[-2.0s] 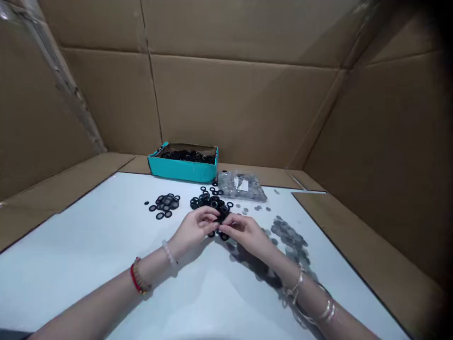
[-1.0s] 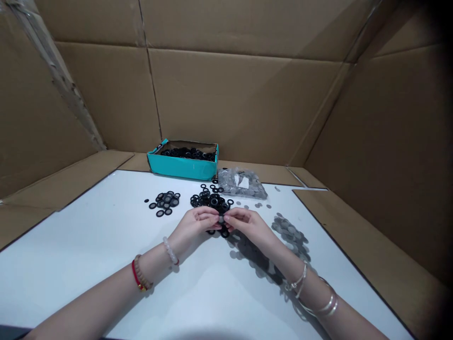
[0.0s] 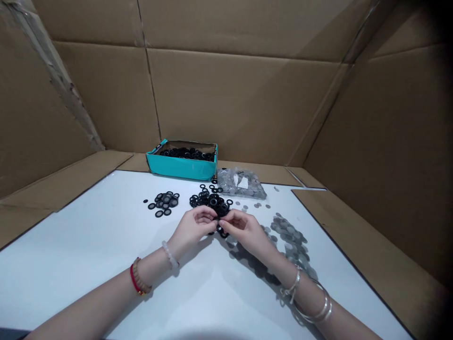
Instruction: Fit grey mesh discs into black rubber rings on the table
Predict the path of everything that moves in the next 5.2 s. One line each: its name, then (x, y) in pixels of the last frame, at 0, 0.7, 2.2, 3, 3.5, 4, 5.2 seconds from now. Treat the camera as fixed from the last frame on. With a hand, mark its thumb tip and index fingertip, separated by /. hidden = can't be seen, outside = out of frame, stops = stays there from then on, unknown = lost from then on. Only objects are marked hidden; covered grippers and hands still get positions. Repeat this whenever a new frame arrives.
grey mesh disc: hidden (238, 228) (221, 219) stops
left hand: (221, 225)/(219, 218) (205, 214)/(209, 210) (224, 219)/(220, 223) (225, 224)/(221, 228) (222, 218)/(219, 218) stops
right hand: (219, 221)/(225, 227) (241, 230)/(239, 229) (224, 217)/(225, 223) (226, 218)/(227, 225) (224, 219)/(228, 229) (225, 219)/(229, 228) (222, 221)/(222, 224)

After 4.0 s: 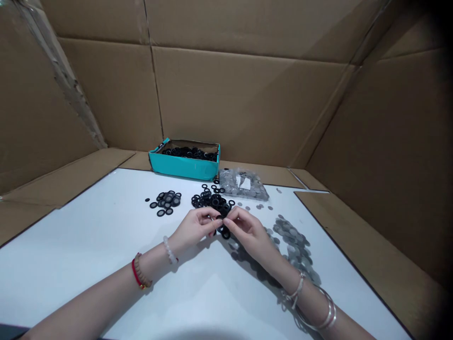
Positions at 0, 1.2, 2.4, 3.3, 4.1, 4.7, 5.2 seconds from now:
right hand: (227, 220)/(231, 229) (224, 222)/(224, 225) (225, 220)/(226, 227) (226, 223)/(234, 228) (225, 220)/(225, 223) (228, 216)/(225, 219) (224, 219)/(224, 225)

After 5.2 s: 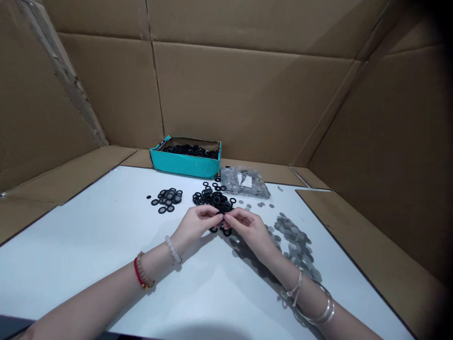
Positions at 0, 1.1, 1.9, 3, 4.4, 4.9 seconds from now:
black rubber ring: (224, 216) (222, 217) (180, 196) hidden hidden hidden
grey mesh disc: (224, 216) (222, 217) (180, 196) hidden hidden hidden
black rubber ring: hidden hidden hidden (215, 213) (226, 220) (225, 220)
grey mesh disc: hidden hidden hidden (239, 226) (227, 220) (225, 220)
left hand: (227, 216)/(224, 221) (225, 218)/(222, 223) (182, 193)/(182, 196) (216, 212)/(216, 212) (229, 223)/(228, 223) (227, 223)/(223, 225)
right hand: (226, 217)/(226, 223) (225, 218)/(225, 225) (232, 232)/(234, 230) (244, 229)/(242, 225) (228, 218)/(229, 223) (227, 219)/(229, 225)

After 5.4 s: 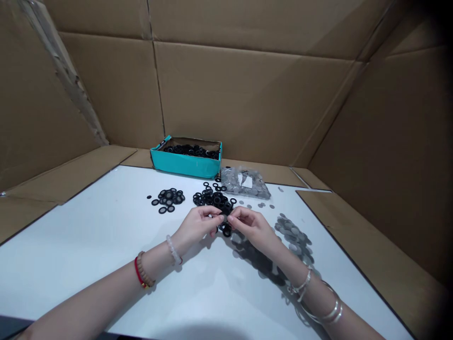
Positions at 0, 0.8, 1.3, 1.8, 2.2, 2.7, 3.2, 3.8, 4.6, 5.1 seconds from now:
right hand: (230, 217)/(233, 226) (230, 218)/(231, 226) (231, 219)/(233, 228) (231, 216)/(234, 225) (229, 219)/(232, 226) (227, 220)/(223, 223) (228, 219)/(224, 222) (226, 221)/(225, 225) (230, 220)/(231, 227) (226, 221)/(229, 227)

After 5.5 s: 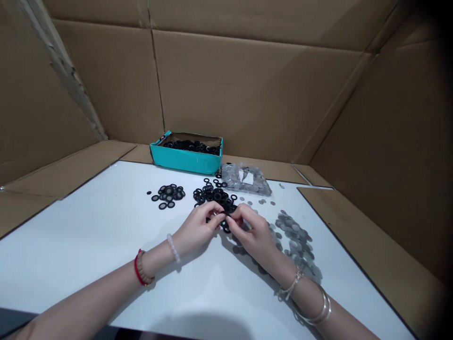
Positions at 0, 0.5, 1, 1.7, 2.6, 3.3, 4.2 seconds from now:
left hand: (225, 215)/(225, 218) (228, 213)/(228, 211) (232, 217)/(224, 222) (234, 223)/(225, 225) (232, 218)/(224, 223) (230, 213)/(228, 220) (232, 217)/(229, 220)
right hand: (231, 219)/(237, 229) (228, 217)/(227, 222) (231, 218)/(239, 225) (232, 221)/(240, 237) (233, 218)/(235, 233) (234, 216)/(237, 228) (231, 217)/(236, 231)

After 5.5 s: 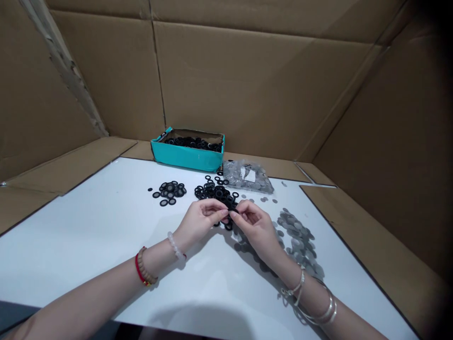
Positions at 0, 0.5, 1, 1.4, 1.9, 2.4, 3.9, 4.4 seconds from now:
left hand: (232, 211)/(229, 213) (230, 208)/(230, 213) (224, 204)/(229, 210) (229, 217)/(228, 214) (227, 213)/(229, 212) (225, 208)/(221, 196) (229, 211)/(218, 204) (223, 201)/(223, 199)

